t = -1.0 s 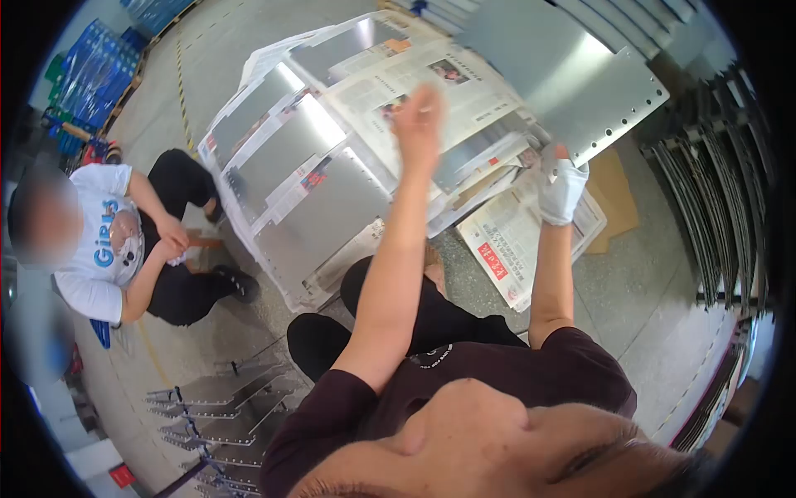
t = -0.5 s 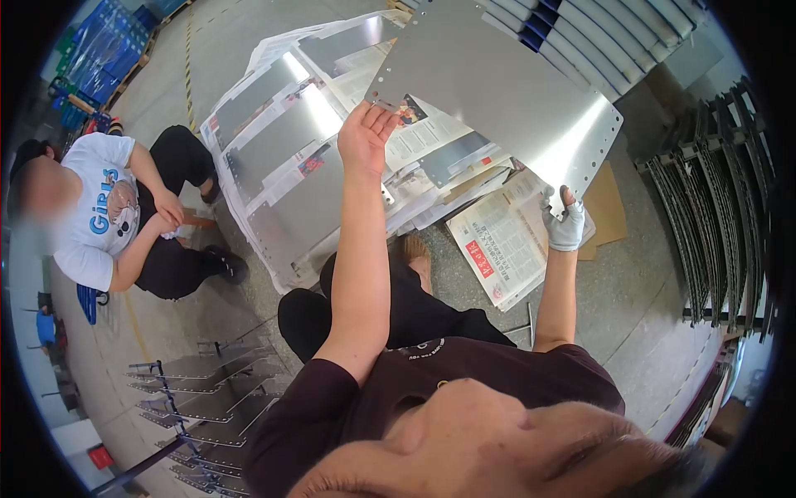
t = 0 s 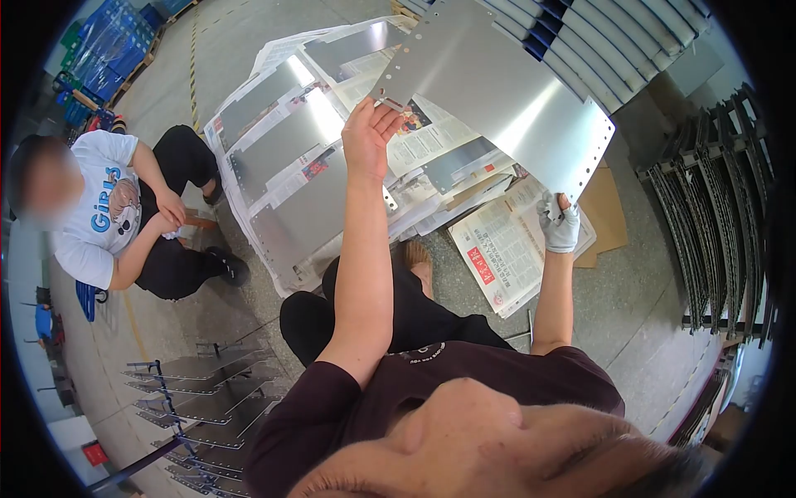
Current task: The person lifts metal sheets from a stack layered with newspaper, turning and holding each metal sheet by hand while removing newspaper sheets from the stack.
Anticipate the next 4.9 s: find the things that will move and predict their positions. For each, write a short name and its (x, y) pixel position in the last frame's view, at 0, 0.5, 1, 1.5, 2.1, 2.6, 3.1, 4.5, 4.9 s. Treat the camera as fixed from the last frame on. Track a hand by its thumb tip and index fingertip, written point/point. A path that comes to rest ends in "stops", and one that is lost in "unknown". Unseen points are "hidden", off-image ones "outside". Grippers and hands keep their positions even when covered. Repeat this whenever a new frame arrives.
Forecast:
metal sheet with holes along its ends: (493, 95) (497, 97) (505, 106) (498, 119) (502, 115) (516, 111) (455, 157) (437, 186) (436, 105)
left hand: (369, 103)/(382, 92) (379, 103)/(384, 94) (372, 112)/(372, 106) (359, 114)/(365, 112) (352, 113)/(361, 107) (380, 94)/(396, 87) (401, 111)/(419, 107) (396, 128)/(417, 126) (374, 151)/(382, 148)
right hand: (565, 196)/(561, 188) (557, 204)/(555, 190) (557, 208)/(552, 188) (543, 207)/(539, 184) (546, 210)/(541, 187) (553, 209)/(557, 188) (535, 216)/(536, 198) (506, 252)/(493, 210) (461, 163)/(468, 136)

